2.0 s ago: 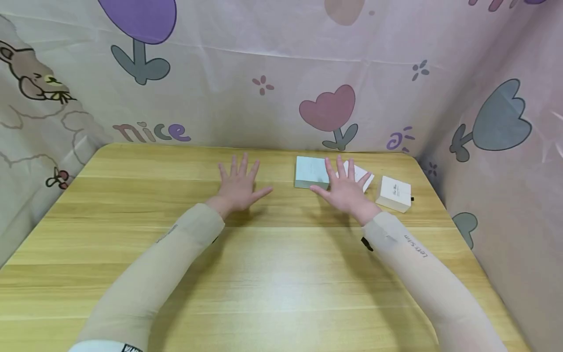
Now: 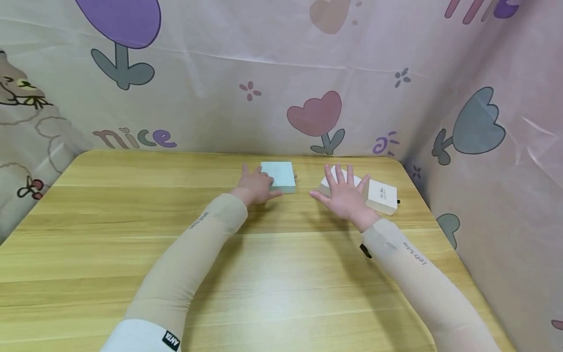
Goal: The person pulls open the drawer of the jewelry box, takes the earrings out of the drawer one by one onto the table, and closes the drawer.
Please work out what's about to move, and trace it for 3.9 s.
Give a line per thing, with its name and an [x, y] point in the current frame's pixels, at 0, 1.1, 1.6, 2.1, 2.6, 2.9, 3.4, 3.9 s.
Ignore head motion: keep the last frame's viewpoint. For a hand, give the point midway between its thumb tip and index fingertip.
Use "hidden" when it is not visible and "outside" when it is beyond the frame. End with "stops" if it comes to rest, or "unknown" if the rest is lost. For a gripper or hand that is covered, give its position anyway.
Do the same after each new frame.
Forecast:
light blue jewelry box: [279, 177] [268, 185] [262, 190] [258, 196] [258, 200] stops
left hand: [272, 187] [259, 183] [253, 189] [250, 193] [249, 200] stops

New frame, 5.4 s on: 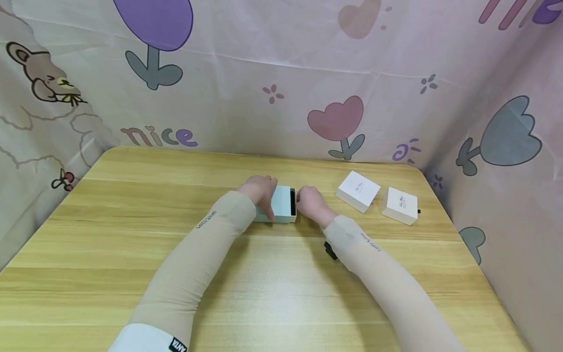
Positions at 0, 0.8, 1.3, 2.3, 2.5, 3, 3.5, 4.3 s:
left hand: [269, 201] [269, 202] [269, 202] [269, 204] [280, 203] [286, 205] stops
right hand: [294, 208] [302, 208] [308, 208] [317, 208] [317, 208] [319, 206] [311, 196] [299, 203]

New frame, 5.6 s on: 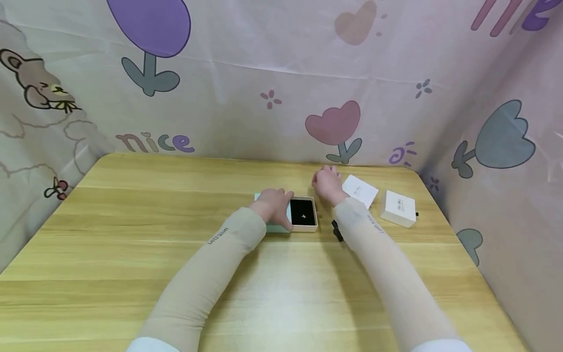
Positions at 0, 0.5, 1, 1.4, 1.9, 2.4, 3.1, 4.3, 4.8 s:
small silver earring: [304, 216] [304, 216] [304, 216] [304, 216] [304, 216] [305, 214] [305, 206] [315, 190] [314, 190]
right hand: [308, 184] [306, 185] [307, 190] [306, 182] [302, 209] [301, 217] [300, 206] [314, 188] [310, 187]

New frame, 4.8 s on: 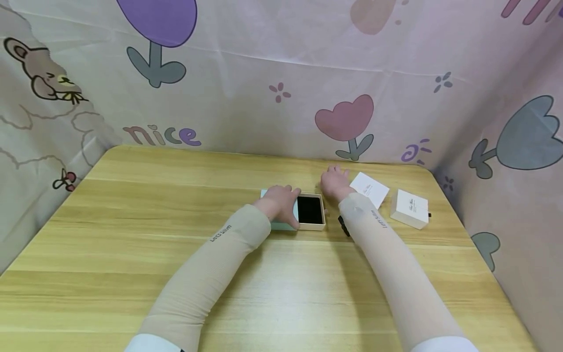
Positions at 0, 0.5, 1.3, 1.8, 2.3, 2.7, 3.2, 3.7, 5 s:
left hand: [294, 208] [294, 209] [295, 208] [272, 207] stops
right hand: [318, 184] [318, 172] [310, 208] [310, 208] [315, 207] [316, 209] [311, 207] [301, 208] [293, 222]

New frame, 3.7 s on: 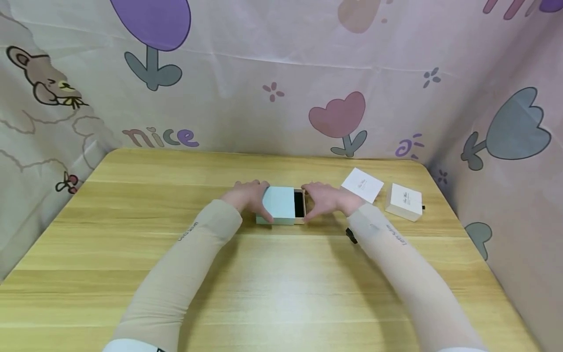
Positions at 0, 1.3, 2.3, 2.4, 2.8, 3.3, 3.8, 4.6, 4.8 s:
light blue jewelry box: [279, 205] [277, 205] [278, 205] [278, 206] [278, 206] [277, 203] [276, 186] [268, 177] [268, 178]
left hand: [265, 203] [265, 203] [265, 204] [265, 204] [265, 204] [264, 201] [256, 193] [252, 183] [253, 186]
right hand: [297, 204] [289, 218] [337, 185] [350, 183] [363, 191] stops

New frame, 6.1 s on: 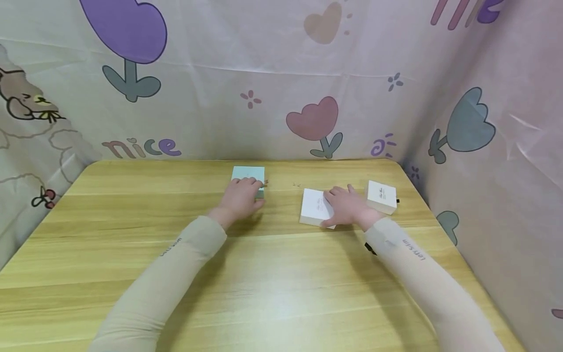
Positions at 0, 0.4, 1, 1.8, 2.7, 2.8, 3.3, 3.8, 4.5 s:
white jewelry box: [318, 207] [306, 213] [287, 216] [291, 216] stops
left hand: [257, 195] [263, 198] [272, 213] stops
right hand: [318, 209] [305, 215] [287, 219] [296, 202] [303, 217] [304, 217] [304, 218] [312, 217] [321, 217]

